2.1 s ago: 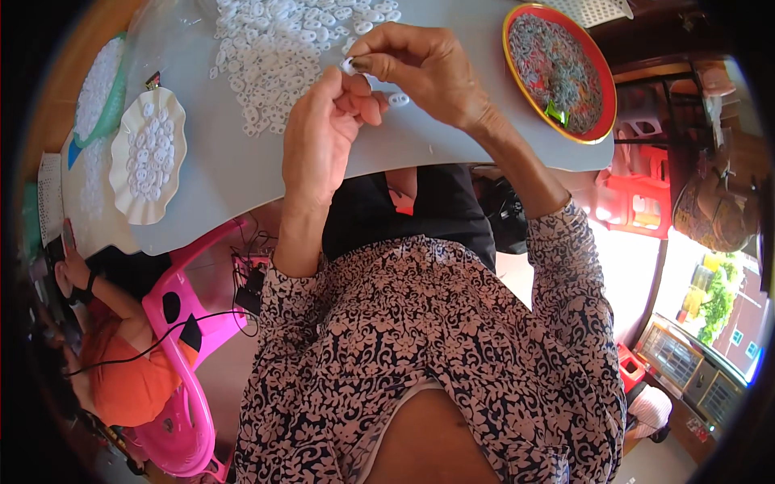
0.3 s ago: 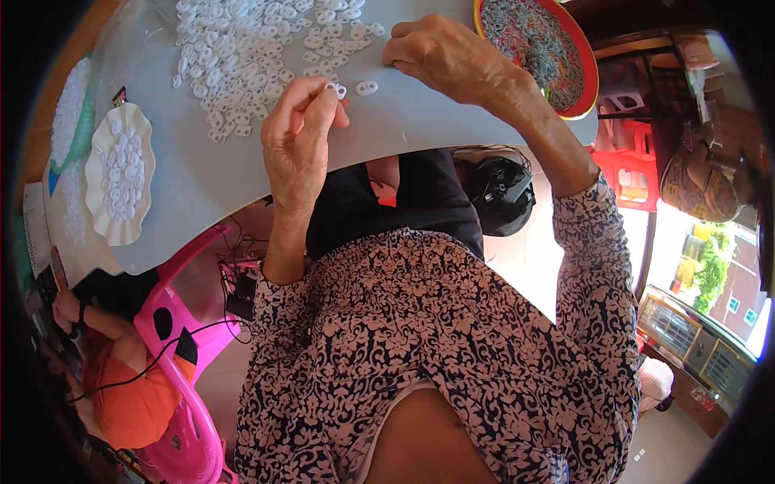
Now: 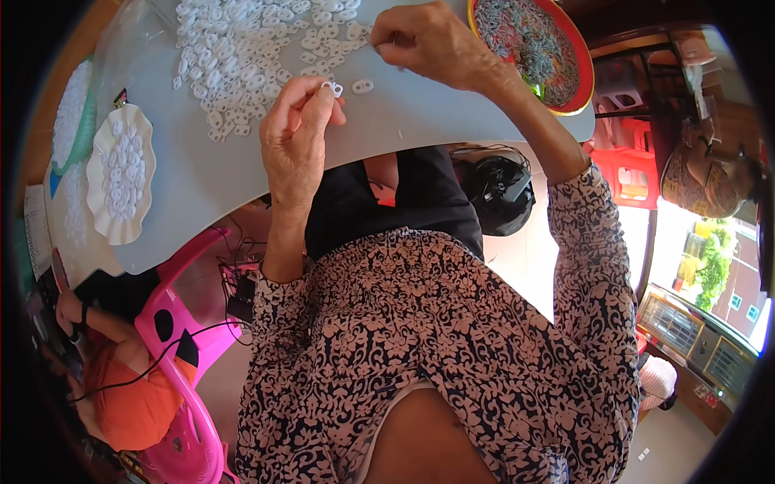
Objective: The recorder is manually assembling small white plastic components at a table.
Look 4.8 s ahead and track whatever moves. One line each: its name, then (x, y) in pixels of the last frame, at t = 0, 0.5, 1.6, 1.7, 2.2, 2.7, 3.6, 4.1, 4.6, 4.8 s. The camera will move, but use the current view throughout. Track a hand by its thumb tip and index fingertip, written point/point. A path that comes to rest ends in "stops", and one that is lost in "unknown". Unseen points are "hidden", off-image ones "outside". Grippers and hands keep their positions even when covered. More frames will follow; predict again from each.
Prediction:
white plastic oval base piece: (332, 88) (355, 90) (359, 95) (361, 93) (357, 90) (361, 93) (387, 58) (370, 78) (367, 88) (367, 86)
white plastic oval cover piece: (362, 86) hidden hidden hidden hidden hidden (359, 84) (343, 61) (350, 68) (358, 73)
left hand: (327, 91)/(334, 88) (349, 93)/(352, 91) (355, 92)/(355, 94) (356, 92)/(356, 93) (359, 95)/(355, 96) (361, 96)/(362, 96) (354, 93)/(355, 78) (335, 68)/(344, 66) (338, 67)/(349, 73) (344, 69)/(351, 77)
right hand: (388, 47)/(385, 43) (367, 78)/(357, 79) (370, 83)/(363, 70) (369, 84)/(363, 80) (361, 83)/(364, 87) (367, 78)/(364, 87) (401, 50)/(388, 56) (377, 74)/(365, 71) (376, 84)/(368, 66) (377, 82)/(367, 64)

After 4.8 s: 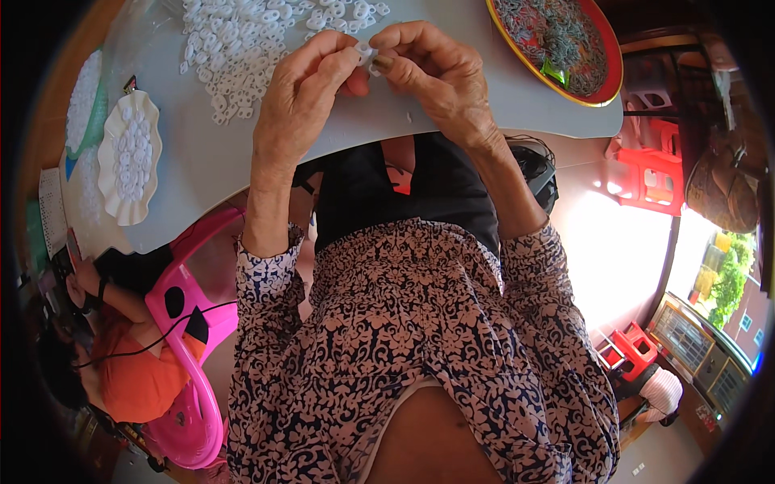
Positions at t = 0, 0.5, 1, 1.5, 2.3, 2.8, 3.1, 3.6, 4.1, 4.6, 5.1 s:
white plastic oval cover piece: (364, 53) (373, 50) (370, 60) (377, 66) (376, 69) (379, 66) hidden hidden hidden hidden hidden
white plastic oval base piece: hidden hidden hidden hidden hidden hidden hidden hidden outside outside (337, 37)
left hand: (349, 50)/(359, 58) (360, 46)/(367, 67) (351, 50)/(353, 70) (361, 58)/(365, 66) (361, 58)/(362, 85) (369, 72)/(370, 82) (355, 87)/(360, 96) (364, 94)/(369, 103) (373, 96)/(372, 98) (375, 95)/(374, 99) (323, 48)/(350, 63)
right hand: (384, 63)/(375, 45) (388, 57)/(376, 40) (365, 87)/(360, 50) (365, 89)/(377, 62) (385, 67)/(372, 65) (387, 68)/(384, 64) outside outside (390, 18)/(391, 15) outside (358, 34)/(349, 25)

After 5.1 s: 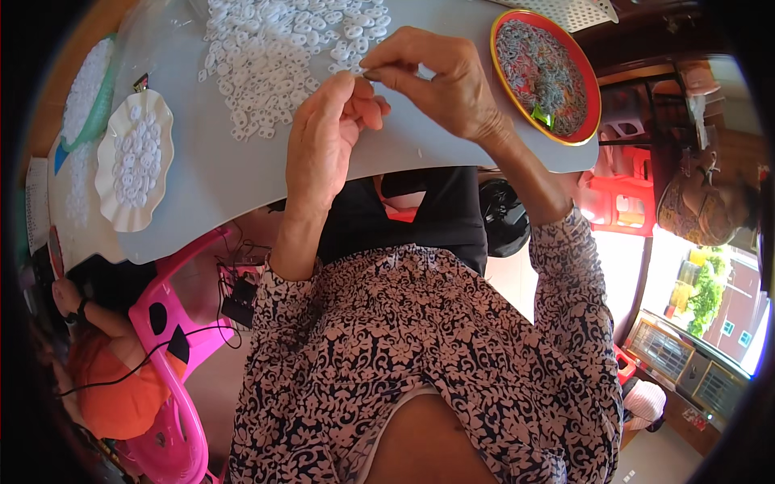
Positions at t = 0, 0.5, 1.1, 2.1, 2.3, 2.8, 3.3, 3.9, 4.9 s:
white plastic oval base piece: (361, 73) (363, 91) (316, 92) (333, 104) (338, 106) (340, 104) (357, 108) (377, 106) (382, 99)
left hand: (348, 81)/(370, 98) (363, 97)/(371, 104) (302, 91)/(327, 98) (323, 102)/(343, 109) (328, 103)/(347, 110) (329, 102)/(348, 110) (347, 105)/(362, 116) (374, 103)/(379, 108) (383, 98)/(383, 107)
right hand: (380, 72)/(374, 63) (375, 83)/(371, 80) (372, 96)/(355, 86) (386, 80)/(385, 75) (381, 76)/(385, 73) (374, 74)/(371, 71) (385, 98)/(382, 92) (392, 92)/(382, 82) (396, 92)/(387, 79)

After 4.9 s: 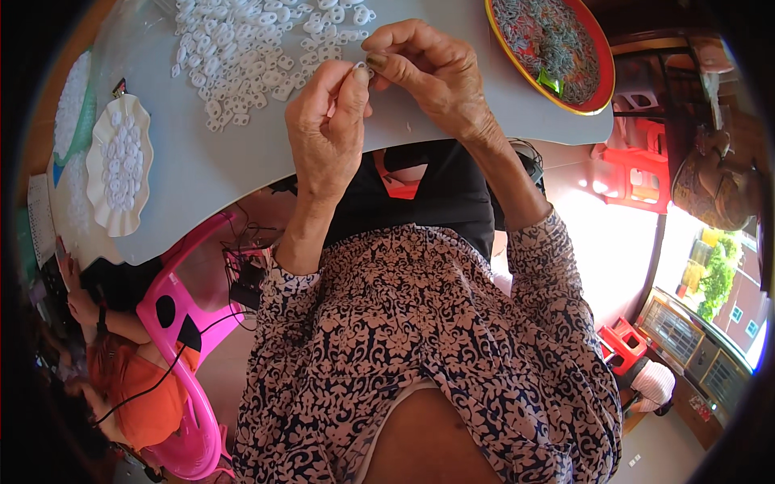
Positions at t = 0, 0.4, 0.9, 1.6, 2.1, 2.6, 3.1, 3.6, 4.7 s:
white plastic oval base piece: (363, 70) (364, 76) (368, 71) (371, 70) (359, 67) (403, 61) stops
white plastic oval cover piece: hidden hidden hidden hidden hidden hidden (372, 24) (382, 38) (394, 42)
left hand: (363, 69)/(366, 79) (364, 74)/(367, 84) (369, 74)/(369, 85) (374, 74)/(374, 87) (365, 71)/(374, 71) (346, 30)/(343, 25) (369, 33)/(362, 28) (367, 37)/(376, 32) (382, 45)/(393, 57)
right hand: (378, 61)/(367, 48) (375, 62)/(368, 64) (370, 59)/(371, 67) (375, 56)/(377, 69) (369, 62)/(372, 71) (414, 62)/(407, 59) (410, 60)/(403, 58) (413, 57)/(403, 55) (416, 58)/(408, 51)

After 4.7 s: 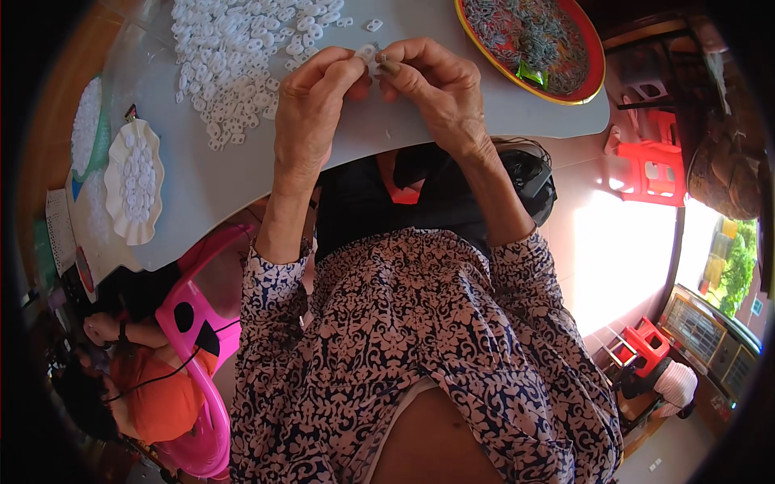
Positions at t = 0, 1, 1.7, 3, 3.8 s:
white plastic oval base piece: (375, 67) (369, 77) (369, 82) (379, 80) (376, 83)
white plastic oval cover piece: (367, 54) (369, 65) (369, 71) (379, 76) (376, 78)
left hand: (355, 59)/(369, 69) (354, 69)/(349, 86) (353, 66)/(353, 88) (363, 71)/(369, 94) (362, 73)/(364, 97)
right hand: (388, 67)/(381, 61) (381, 77)/(371, 53) (361, 97)/(363, 64) (379, 84)/(375, 78) (375, 88)/(369, 77)

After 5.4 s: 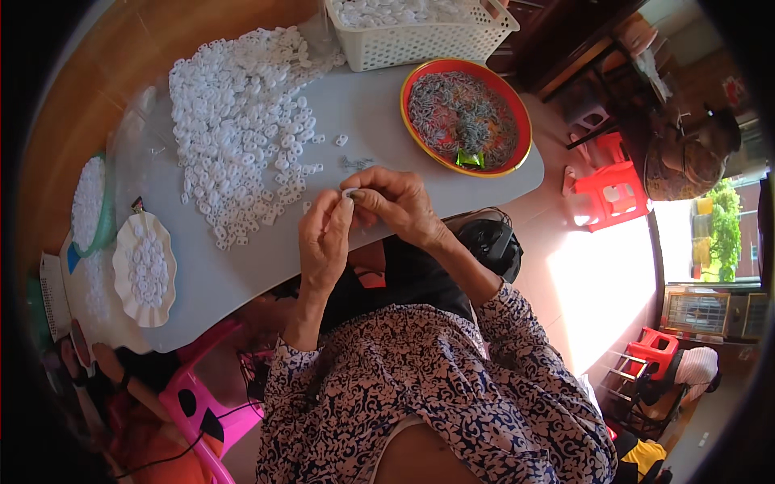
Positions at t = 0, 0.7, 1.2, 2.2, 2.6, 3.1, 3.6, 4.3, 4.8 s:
white plastic oval base piece: hidden (315, 164) (315, 164) (320, 160) (311, 155) (316, 172) (327, 182) (315, 181) (320, 186)
left hand: (347, 197)/(356, 209) (321, 200)/(332, 214) (333, 200)/(342, 216) (313, 190)/(323, 201) (319, 175)/(325, 188) (311, 175)/(317, 172) (310, 175)/(332, 182) (307, 179)/(316, 172) (311, 182)/(322, 179)
right hand: (355, 195)/(346, 193) (370, 35)/(371, 29) (327, 131)/(327, 127) (334, 149)/(333, 145) (316, 150)/(316, 143) (330, 163)/(323, 159) (329, 172)/(324, 171) (361, 142)/(358, 137) (358, 141)/(355, 139)

